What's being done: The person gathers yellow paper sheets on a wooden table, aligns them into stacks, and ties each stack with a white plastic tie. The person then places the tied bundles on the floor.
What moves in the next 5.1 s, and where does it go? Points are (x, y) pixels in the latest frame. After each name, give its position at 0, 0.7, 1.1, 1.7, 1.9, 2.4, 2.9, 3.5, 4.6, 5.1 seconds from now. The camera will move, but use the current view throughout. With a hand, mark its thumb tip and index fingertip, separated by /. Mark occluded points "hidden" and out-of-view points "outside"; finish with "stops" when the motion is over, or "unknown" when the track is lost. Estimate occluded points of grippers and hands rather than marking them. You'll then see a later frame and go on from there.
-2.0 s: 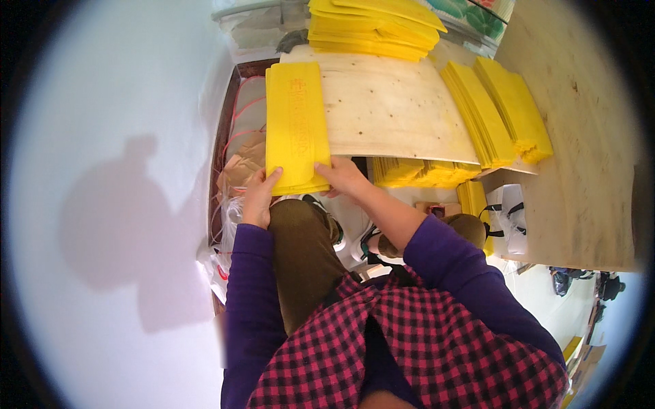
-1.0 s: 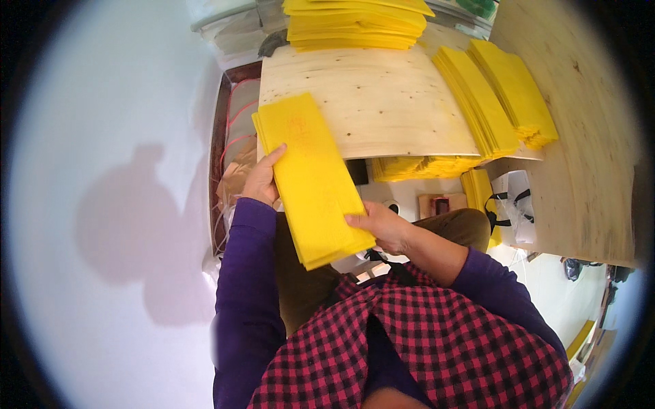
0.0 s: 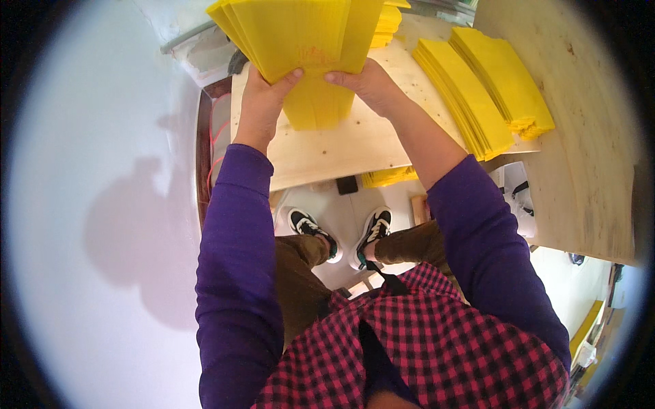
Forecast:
stack of yellow paper with red print: (310, 59) (308, 44) (307, 59) (256, 82) (264, 123) (267, 130) stops
left hand: (299, 70)/(287, 50) (300, 49)/(275, 19) (296, 89)/(287, 66) (228, 73)/(231, 73) (242, 118)/(247, 118) (254, 131)/(243, 119) (272, 141)/(252, 125) (256, 199)/(241, 176) (365, 201)/(357, 185) (426, 191)/(425, 178)
right hand: (323, 77)/(321, 61) (332, 54)/(332, 23) (329, 87)/(327, 59) (274, 61)/(270, 62) (275, 108)/(275, 113) (282, 121)/(290, 115) (282, 122)/(289, 113) (352, 169)/(356, 151) (432, 254)/(433, 252) (452, 249)/(449, 244)

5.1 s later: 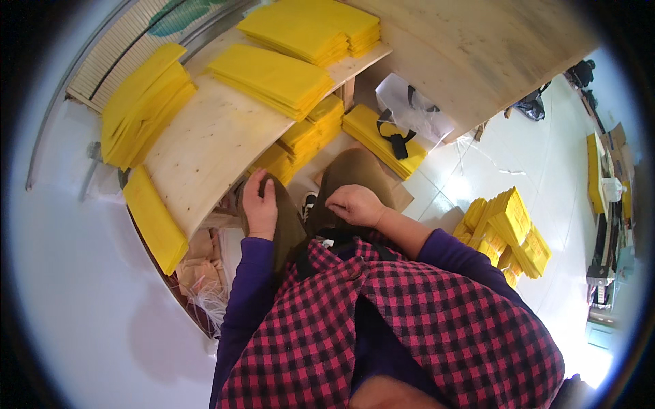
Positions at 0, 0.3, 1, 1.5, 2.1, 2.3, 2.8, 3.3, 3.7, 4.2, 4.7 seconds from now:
stack of plain yellow paper: (272, 78) (272, 78) (273, 77) (271, 77) (270, 114) (269, 120) (260, 136) (246, 158) (225, 164) (208, 167) (206, 167)
left hand: (269, 182)/(264, 172) (250, 214)/(245, 203) (234, 227)/(228, 216) (233, 224)/(229, 215) (250, 155)/(267, 156) (260, 145)/(272, 143) (251, 167)/(260, 162) (243, 195)/(251, 186) (224, 199)/(231, 188) (211, 199)/(213, 193) (209, 198)/(202, 192)
right hand: (332, 209)/(329, 206) (327, 139)/(323, 141) (302, 97)/(309, 107) (297, 103)/(303, 114) (278, 161)/(278, 166) (276, 174)/(278, 176) (326, 195)/(318, 197) (271, 146)/(262, 159) (239, 162)/(244, 159) (221, 164)/(229, 159) (218, 162)/(225, 152)

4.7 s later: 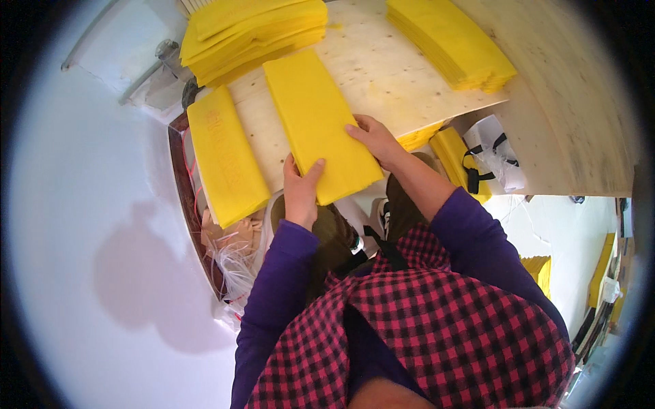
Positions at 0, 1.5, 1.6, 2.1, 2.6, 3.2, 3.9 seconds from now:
stack of plain yellow paper: (319, 125) (322, 115) (321, 116) (319, 115) (329, 113) (337, 106) (337, 106)
dark red wooden stamp block: hidden (419, 201) (416, 201) (416, 204) (416, 200) (416, 195) (495, 147)
left hand: (320, 160)/(304, 149) (288, 148)/(293, 143) (287, 151)/(288, 147) (285, 155)/(279, 154) (286, 151)/(289, 144) (329, 159)/(296, 139) (351, 170)/(339, 147)
right hand: (345, 127)/(345, 119) (426, 210)/(426, 211) (423, 208)/(423, 210) (421, 210)/(420, 212) (423, 209)/(421, 210) (425, 208)/(426, 209) (500, 149)/(505, 149)

